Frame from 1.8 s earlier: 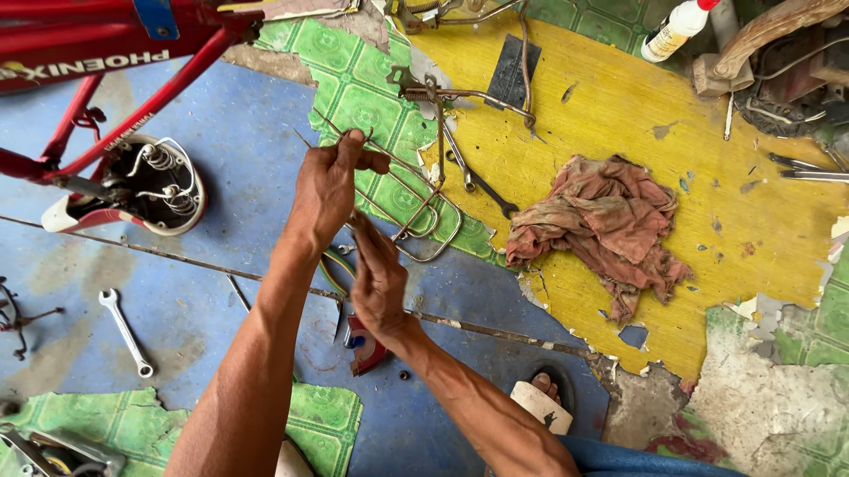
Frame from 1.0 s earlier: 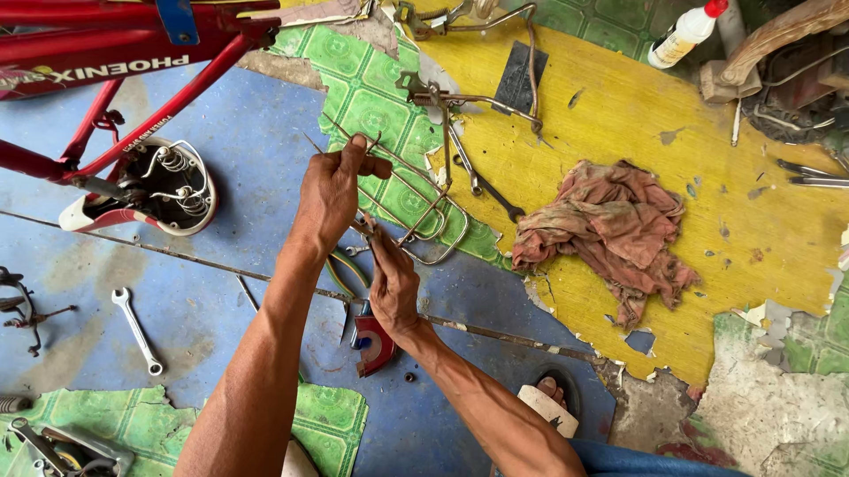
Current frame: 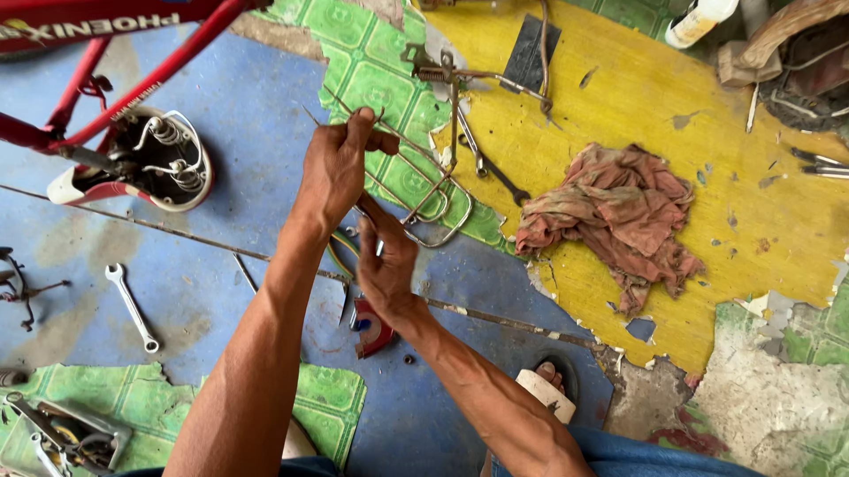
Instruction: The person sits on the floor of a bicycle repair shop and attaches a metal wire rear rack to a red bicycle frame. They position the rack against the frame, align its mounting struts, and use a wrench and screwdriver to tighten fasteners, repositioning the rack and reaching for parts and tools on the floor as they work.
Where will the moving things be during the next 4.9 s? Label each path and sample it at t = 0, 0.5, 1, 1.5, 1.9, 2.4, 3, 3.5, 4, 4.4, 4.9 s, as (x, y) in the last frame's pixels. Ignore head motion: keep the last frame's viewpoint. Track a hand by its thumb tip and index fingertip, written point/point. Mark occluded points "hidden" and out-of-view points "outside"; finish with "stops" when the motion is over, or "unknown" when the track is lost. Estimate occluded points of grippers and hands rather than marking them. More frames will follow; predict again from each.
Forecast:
right hand: (371, 223)/(367, 201) (368, 233)/(369, 206) (367, 231)/(368, 206) (370, 223)/(365, 200) (367, 228)/(365, 203) (367, 240)/(361, 208) (371, 231)/(368, 209) (366, 226)/(363, 205) (368, 225)/(364, 206) (368, 228)/(365, 208) (366, 232)/(361, 209)

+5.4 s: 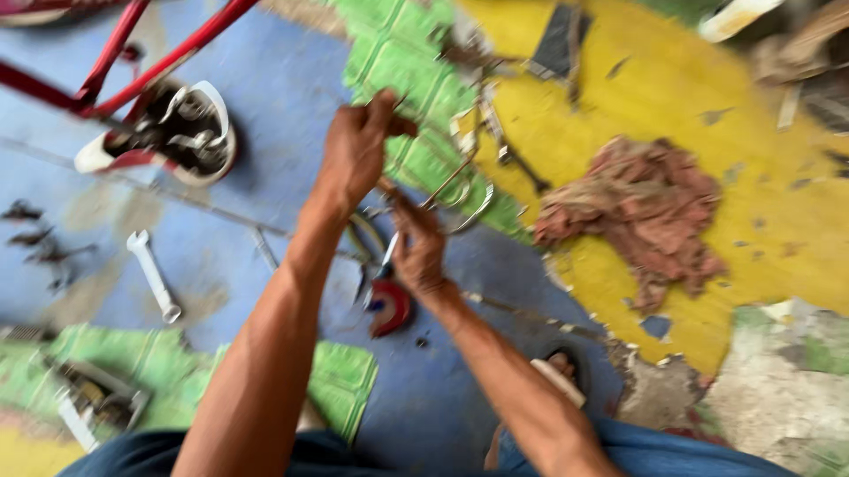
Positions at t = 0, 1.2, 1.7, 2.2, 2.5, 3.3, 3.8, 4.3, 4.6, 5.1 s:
metal wire bicycle rear rack: (431, 170) (425, 173) (431, 168) (429, 166) (432, 160) (423, 159) (422, 155) (415, 151) (417, 152) (413, 157)
dirty reddish rag: (637, 212) (637, 212) (637, 212) (637, 212) (637, 212) (642, 181) (372, 215) (372, 229) (350, 226) (572, 226)
small brown piece of sandpaper: hidden hidden hidden (375, 188) (411, 189) (488, 217) stops
left hand: (389, 89)/(409, 126) (391, 90)/(410, 129) (386, 90)/(405, 128) (375, 95)/(396, 132) (374, 97)/(394, 131) (365, 119)/(389, 151) (361, 116)/(382, 147) (346, 121)/(367, 149) (334, 120)/(357, 147) (343, 115)/(371, 147)
right hand: (391, 209)/(389, 184) (382, 211)/(381, 189) (382, 213)/(381, 193) (379, 211)/(375, 190) (435, 192)/(432, 188) (664, 159)/(680, 158) (366, 204)/(372, 175) (380, 228)/(378, 199) (365, 226)/(374, 192) (573, 177)/(589, 153)

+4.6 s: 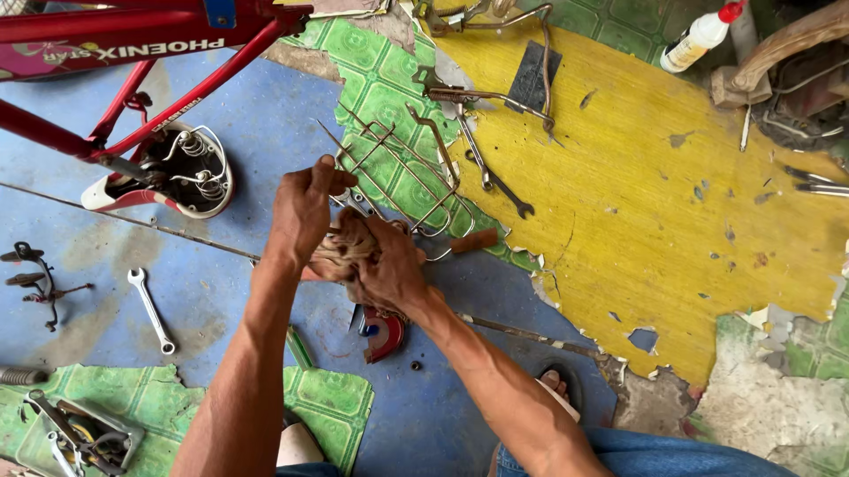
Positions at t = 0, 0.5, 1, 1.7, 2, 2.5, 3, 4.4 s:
metal wire bicycle rear rack: (406, 182) (402, 186) (405, 191) (396, 178) (387, 188) (381, 181) (532, 71) outside
dirty reddish rag: (345, 252) (550, 245) (586, 257) stops
small brown piece of sandpaper: (474, 241) (474, 241) (461, 245) (373, 227) (366, 235) (394, 200) (536, 110) (662, 53)
left hand: (327, 156)/(349, 180) (336, 151)/(362, 179) (339, 150)/(366, 180) (298, 255)/(287, 286) (286, 289)/(282, 311) (309, 291)/(304, 314) (393, 211)/(392, 238) (311, 49)/(341, 90)
right hand: (358, 253)/(366, 221) (553, 200)/(566, 177) (473, 246)/(479, 225) (383, 236)/(385, 226) (376, 243)/(379, 232) (420, 184)/(404, 195) (566, 95)/(565, 102) (684, 35)/(682, 23)

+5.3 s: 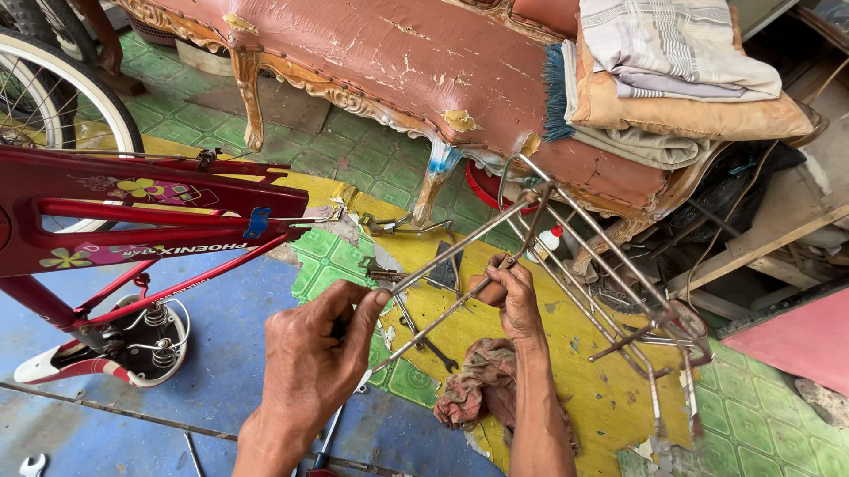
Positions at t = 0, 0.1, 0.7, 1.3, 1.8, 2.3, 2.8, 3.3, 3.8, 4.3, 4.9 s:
metal wire bicycle rear rack: (597, 272) (591, 278) (573, 313) (502, 330) (455, 358) (425, 377) (426, 354) (421, 319) (396, 304) (415, 319) (409, 311)
small brown piece of sandpaper: (480, 288) (478, 286) (477, 285) (478, 280) (438, 300) (401, 324) (395, 315) (377, 320) (359, 325) (350, 313) hidden
left hand: (382, 297)/(370, 307) (393, 306)/(380, 312) (453, 382)/(441, 382) (439, 373)/(428, 371) (415, 341)/(400, 349) (340, 281)/(355, 312) (358, 324)/(365, 360) (316, 382)/(310, 375) (285, 370)/(280, 370) (299, 380)/(289, 376) (288, 370)/(277, 392)
right hand: (495, 268)/(491, 265) (493, 268)/(489, 265) (493, 262)/(489, 258) (497, 267)/(497, 279) (453, 288)/(455, 308) (408, 304)/(419, 320) (389, 296)/(406, 305) (363, 291)/(368, 301) (365, 326)/(360, 319) (344, 339)/(341, 314) (315, 379)/(301, 350)

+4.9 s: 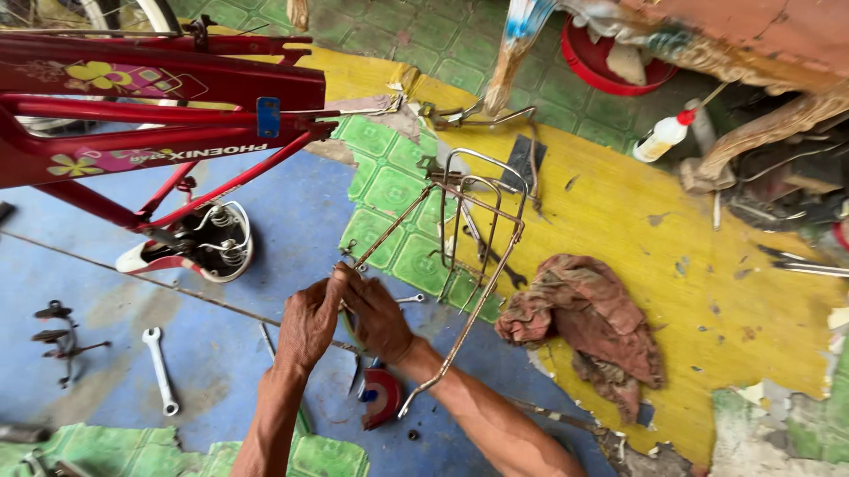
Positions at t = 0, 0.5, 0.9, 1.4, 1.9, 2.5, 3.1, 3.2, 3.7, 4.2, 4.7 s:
metal wire bicycle rear rack: (478, 219) (485, 227) (483, 226) (491, 226) (495, 223) (488, 221) (488, 218) (493, 221) (499, 224) (482, 216) (484, 217)
left hand: (343, 277)/(337, 295) (323, 272)/(327, 318) (327, 270)/(330, 311) (332, 271)/(336, 305) (340, 267)/(341, 304) (336, 267)/(339, 303) (344, 269)/(340, 306) (347, 268)/(342, 307) (350, 263)/(347, 296) stops
right hand: (376, 284)/(358, 256) (375, 284)/(364, 253) (377, 282)/(361, 252) (393, 272)/(382, 239) (406, 262)/(401, 222) (380, 281)/(365, 257) (393, 262)/(385, 229) (406, 256)/(402, 220) (403, 264)/(404, 227) (385, 275)/(380, 238) (370, 285)/(359, 257)

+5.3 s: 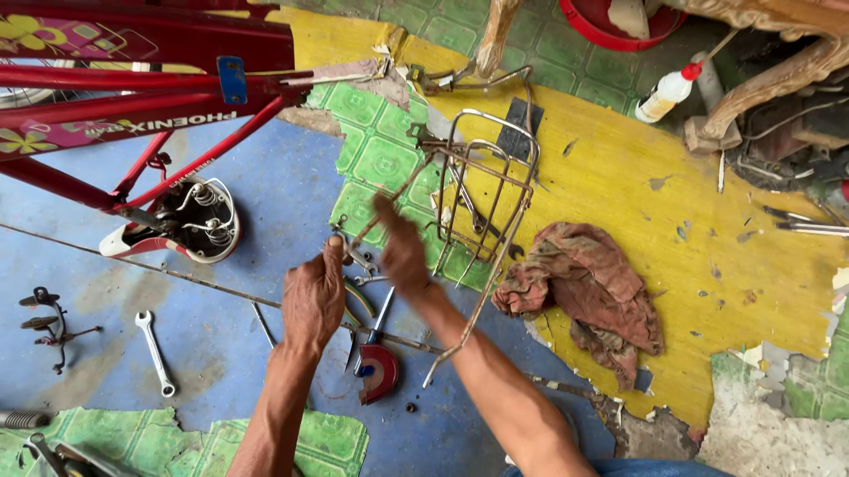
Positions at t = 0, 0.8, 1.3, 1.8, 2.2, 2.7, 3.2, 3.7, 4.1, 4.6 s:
right hand: (391, 237)/(378, 200) (368, 257)/(352, 224) (379, 245)/(362, 213) (396, 234)/(385, 195) (397, 240)/(388, 197) (403, 232)/(392, 193) (397, 233)/(390, 195) (371, 250)/(376, 207) (382, 240)/(368, 202) (353, 256)/(354, 216)

